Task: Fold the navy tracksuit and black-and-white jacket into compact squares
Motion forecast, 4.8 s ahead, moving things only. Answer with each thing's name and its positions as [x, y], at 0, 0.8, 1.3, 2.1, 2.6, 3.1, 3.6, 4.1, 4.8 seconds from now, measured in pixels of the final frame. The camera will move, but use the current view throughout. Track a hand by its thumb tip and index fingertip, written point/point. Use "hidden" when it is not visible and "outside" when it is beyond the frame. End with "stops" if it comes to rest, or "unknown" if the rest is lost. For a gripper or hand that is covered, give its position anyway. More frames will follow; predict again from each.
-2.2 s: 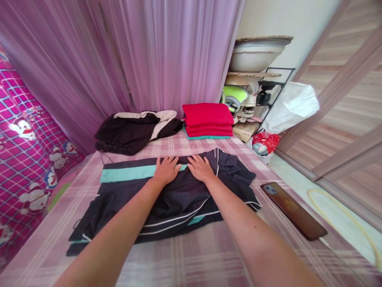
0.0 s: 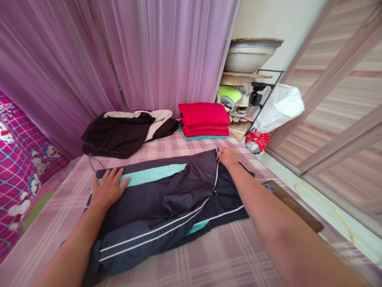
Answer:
left hand: [126, 178]/[122, 169] [126, 178]/[123, 169] [127, 178]/[122, 169] [124, 177]/[119, 169] [124, 176]/[119, 169] [119, 179]/[119, 171] [111, 189]/[116, 184] [110, 185]/[115, 183] [132, 181]/[129, 169]

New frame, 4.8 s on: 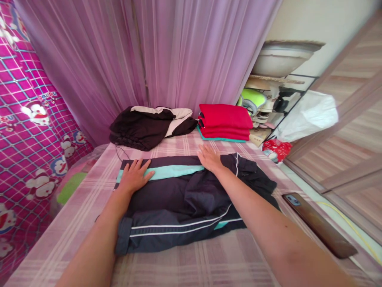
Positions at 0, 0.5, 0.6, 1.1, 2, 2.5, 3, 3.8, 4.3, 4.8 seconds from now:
navy tracksuit jacket with teal panels and white piping: [187, 199] [187, 199] [187, 199] [187, 199] [187, 199] [187, 199] [187, 199] [187, 199] [195, 201] [190, 200]
right hand: [196, 153]/[197, 147] [186, 158]/[186, 153] [197, 157]/[198, 153] [216, 159]/[217, 154] [207, 168]/[206, 161] unknown

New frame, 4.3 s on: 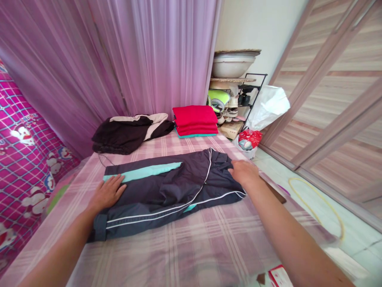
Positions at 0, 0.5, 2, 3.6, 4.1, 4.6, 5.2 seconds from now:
left hand: [122, 187]/[124, 177] [123, 183]/[124, 178] [87, 162]/[90, 153] [82, 151]/[82, 147] [105, 174]/[96, 169] [165, 188]/[167, 185] [166, 186]/[168, 185]
right hand: [228, 168]/[229, 164] [202, 166]/[202, 161] [211, 167]/[203, 163] [207, 152]/[205, 154] [204, 157]/[200, 155] [196, 158]/[195, 160] [191, 157]/[187, 153]

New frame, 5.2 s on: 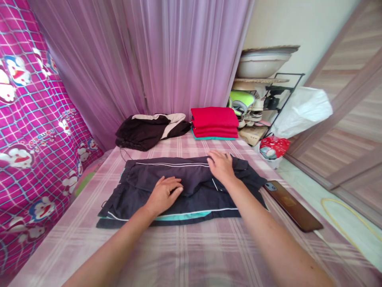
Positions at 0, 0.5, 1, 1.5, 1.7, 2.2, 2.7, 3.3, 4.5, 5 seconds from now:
left hand: [181, 187]/[183, 186] [164, 177]/[159, 167] [184, 191]/[182, 184] [187, 196]/[190, 196] [189, 199]/[190, 198] [175, 174]/[172, 164] [172, 169]/[169, 164] [157, 165]/[153, 159] [157, 165]/[152, 159] [167, 172]/[164, 163]
right hand: [208, 160]/[204, 155] [182, 179]/[184, 169] [228, 173]/[219, 165] [226, 170]/[220, 171] [229, 173]/[219, 166] [185, 170]/[185, 162] [208, 160]/[213, 156] [226, 153]/[230, 152] [180, 171]/[181, 163] unknown

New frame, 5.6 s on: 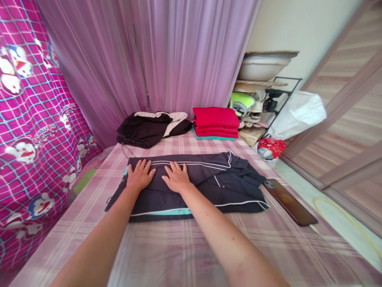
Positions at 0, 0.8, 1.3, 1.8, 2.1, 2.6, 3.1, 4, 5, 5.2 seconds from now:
left hand: [154, 169]/[151, 161] [152, 173]/[148, 164] [158, 182]/[152, 172] [153, 185]/[149, 175] [152, 187]/[148, 177] [151, 187]/[146, 178] [163, 165]/[161, 160] [155, 162]/[153, 157] [153, 163]/[143, 159] [154, 162]/[142, 160]
right hand: [163, 173]/[166, 164] [213, 170]/[213, 164] [187, 179]/[188, 169] [217, 187]/[215, 178] [222, 187]/[219, 182] [223, 186]/[220, 179] [174, 160]/[171, 154] [203, 158]/[203, 156] [195, 159]/[195, 156] [196, 159]/[195, 156]

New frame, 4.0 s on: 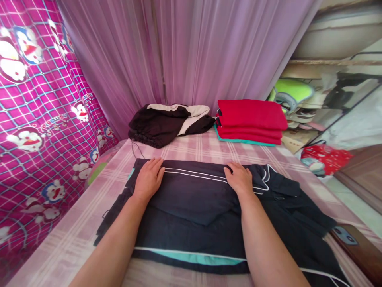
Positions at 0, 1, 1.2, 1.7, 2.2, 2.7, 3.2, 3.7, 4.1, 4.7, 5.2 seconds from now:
left hand: [164, 168]/[163, 160] [162, 168]/[152, 161] stops
right hand: [226, 168]/[225, 164] [215, 168]/[215, 164] [216, 169]/[215, 164] [226, 165]/[226, 160] [266, 167]/[263, 162] [265, 174]/[266, 170] [274, 171]/[274, 170] [253, 159]/[255, 151] [241, 165]/[244, 159] [194, 177]/[196, 166] [221, 180]/[223, 170]

